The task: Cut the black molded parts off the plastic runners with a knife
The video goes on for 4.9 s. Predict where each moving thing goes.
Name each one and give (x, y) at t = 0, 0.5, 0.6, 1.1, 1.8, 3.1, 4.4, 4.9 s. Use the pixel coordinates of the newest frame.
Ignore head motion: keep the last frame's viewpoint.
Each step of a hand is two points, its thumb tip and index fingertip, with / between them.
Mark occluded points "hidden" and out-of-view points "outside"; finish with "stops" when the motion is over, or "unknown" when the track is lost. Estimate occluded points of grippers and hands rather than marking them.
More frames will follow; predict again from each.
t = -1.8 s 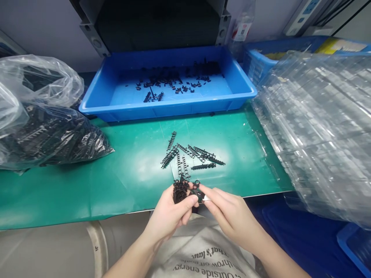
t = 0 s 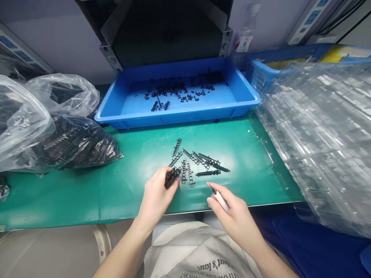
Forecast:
white-handled knife: (220, 200) (219, 194) (219, 199) (214, 208) (211, 205) hidden (209, 200) (208, 204)
bunch of black plastic strips: (171, 178) (191, 197) (189, 195) (192, 195) (188, 196) outside hidden hidden
black plastic runner strip: (177, 169) (204, 197) (201, 195) (206, 200) (203, 198) hidden hidden hidden
black plastic runner strip: (177, 148) (177, 148) (177, 148) (177, 148) (177, 148) (177, 148) (199, 192) (198, 196)
left hand: (180, 180)/(178, 180) (208, 203)/(200, 202) (207, 199)/(200, 201) (208, 200)/(201, 200) (204, 198)/(197, 204) outside (200, 196)/(202, 191) (202, 199)/(198, 198)
right hand: (210, 197)/(205, 186) (208, 195)/(201, 193) (211, 200)/(202, 187) (216, 209)/(202, 196) (216, 207)/(204, 191) unknown

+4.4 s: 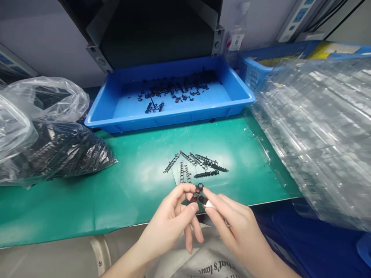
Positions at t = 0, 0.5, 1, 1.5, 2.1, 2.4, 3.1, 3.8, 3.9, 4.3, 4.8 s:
black plastic runner strip: (198, 196) (197, 201) (198, 201) (197, 200) (197, 200) (168, 172) (175, 190) (185, 200) stops
black plastic runner strip: (172, 162) (172, 162) (172, 162) (172, 162) (172, 162) (174, 161) (187, 186) (198, 200) stops
left hand: (199, 200)/(200, 195) (201, 203)/(197, 202) (199, 201)/(197, 203) (202, 202)/(198, 201) (199, 200)/(198, 201) (172, 175)/(171, 171) (189, 194)/(187, 188) (198, 203)/(197, 201) (198, 202)/(196, 202) (198, 202)/(195, 202) (197, 198)/(193, 202)

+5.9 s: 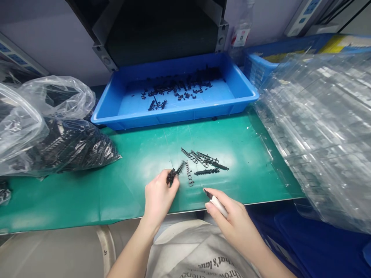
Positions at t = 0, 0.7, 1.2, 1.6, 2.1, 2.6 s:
white-handled knife: (217, 204) (220, 200) (214, 213) (207, 204) (206, 206) (203, 205)
black plastic runner strip: (180, 168) (197, 192) (190, 195) (197, 198) stops
bundle of black plastic runners: (171, 177) (163, 199) (179, 196) (182, 197) (183, 199) (181, 201)
left hand: (174, 177)/(173, 178) (175, 188)/(179, 190) (193, 190)/(196, 188) (196, 196)/(195, 195) stops
right hand: (209, 202)/(202, 191) (204, 199)/(207, 211) (202, 209)/(206, 221) (210, 205)/(197, 191) (209, 208)/(196, 194) (208, 207)/(195, 193)

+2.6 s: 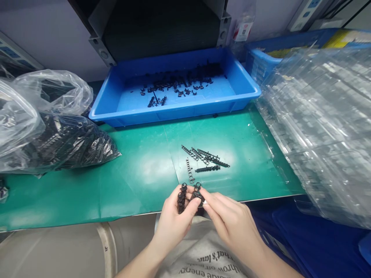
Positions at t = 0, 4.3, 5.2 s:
white-handled knife: (205, 202) (210, 196) (204, 204)
bundle of black plastic runners: (182, 198) (174, 193) (181, 197)
black plastic runner strip: (190, 171) (180, 187) (196, 195)
left hand: (198, 194)/(196, 194) (192, 197)/(188, 190) (198, 200)/(193, 198)

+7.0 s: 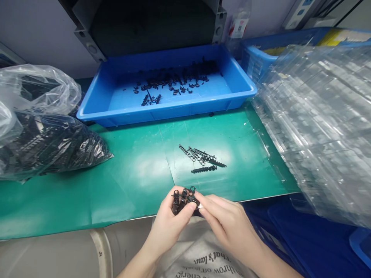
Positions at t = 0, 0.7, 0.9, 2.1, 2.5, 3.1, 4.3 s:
white-handled knife: (201, 206) (221, 208) (226, 206) (206, 207) (206, 208) (226, 203) (207, 210)
bundle of black plastic runners: (180, 200) (181, 151) (173, 162) (180, 198) (181, 199) (191, 174) (183, 201)
black plastic runner strip: (187, 153) (190, 153) (185, 164) (197, 199) (197, 200) hidden hidden
black plastic runner strip: (204, 169) (204, 169) (204, 169) (204, 169) (204, 169) (205, 169) (199, 201)
left hand: (192, 200)/(186, 201) (182, 154)/(183, 150) (179, 164)/(177, 163) (198, 201)/(192, 195) (200, 199)/(192, 198) (194, 176)/(193, 168) (198, 205)/(195, 204)
right hand: (205, 207)/(192, 195) (211, 205)/(202, 192) (213, 199)/(205, 190) (210, 210)/(195, 194) (210, 209)/(196, 194) (217, 199)/(211, 183) (210, 211)/(195, 195)

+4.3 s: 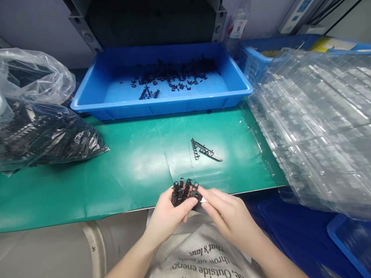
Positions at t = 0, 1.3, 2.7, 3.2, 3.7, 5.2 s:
black plastic runner strip: (195, 150) (195, 150) hidden hidden (187, 188) (193, 192)

